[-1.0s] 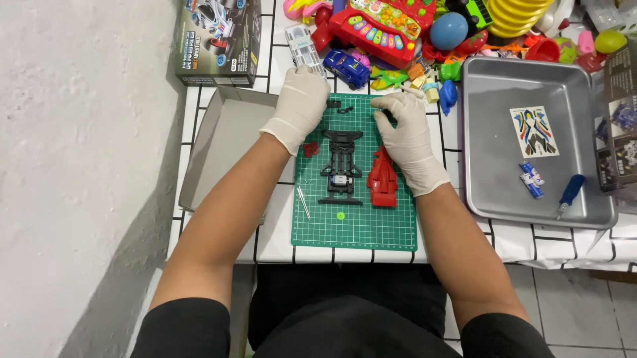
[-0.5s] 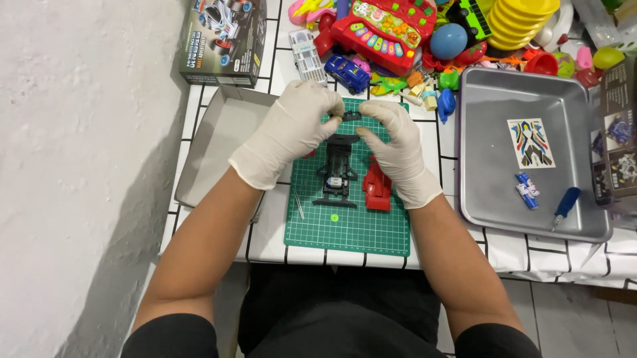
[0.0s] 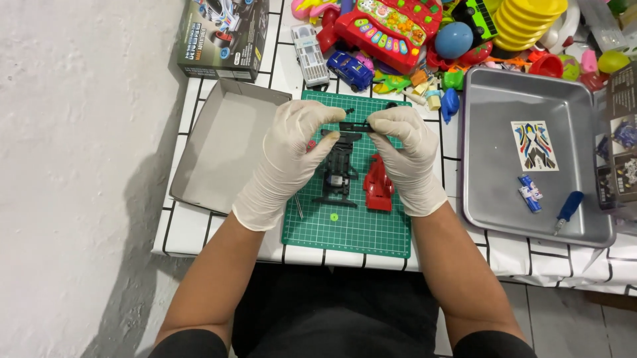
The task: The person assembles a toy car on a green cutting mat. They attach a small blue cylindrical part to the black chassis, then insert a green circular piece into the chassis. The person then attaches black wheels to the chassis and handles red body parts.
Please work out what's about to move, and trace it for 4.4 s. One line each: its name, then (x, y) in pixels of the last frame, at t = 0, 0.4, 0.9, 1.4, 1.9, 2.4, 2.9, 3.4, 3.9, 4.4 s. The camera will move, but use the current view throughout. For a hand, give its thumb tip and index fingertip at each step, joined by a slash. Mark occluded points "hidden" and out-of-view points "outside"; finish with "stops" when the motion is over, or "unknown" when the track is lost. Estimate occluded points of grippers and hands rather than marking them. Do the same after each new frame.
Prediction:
small black plastic cover piece: (354, 126) (352, 125) (345, 131) (343, 137) (341, 139) stops
left hand: (337, 130)/(345, 115) (336, 125)/(340, 122) (333, 133)/(334, 123) (333, 135)/(336, 126) (331, 141)/(335, 138) (330, 144)/(334, 142) (331, 143)/(334, 140) (336, 143)/(335, 140) (335, 144)/(337, 139) (331, 144)/(333, 143)
right hand: (363, 127)/(369, 124) (357, 125)/(365, 115) (353, 136)/(354, 123) (352, 142)/(349, 129) (353, 145)/(348, 134) stops

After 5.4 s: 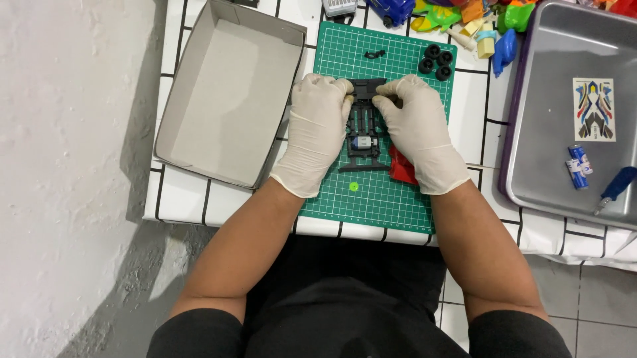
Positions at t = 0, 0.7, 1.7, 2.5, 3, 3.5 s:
small black plastic cover piece: (364, 92) (375, 73) (388, 84) (387, 91) (383, 80) (388, 80)
black toy car chassis: (363, 126) (369, 109) (383, 99) stops
left hand: (352, 94)/(350, 91) (360, 82)/(362, 74) (383, 92)/(378, 68) (377, 90)/(375, 76) (374, 84)/(368, 73) (376, 88)/(369, 71)
right hand: (376, 100)/(378, 92) (379, 88)/(388, 72) (395, 90)/(409, 74) (392, 94)/(401, 76) (390, 88)/(399, 75) (388, 93)/(396, 76)

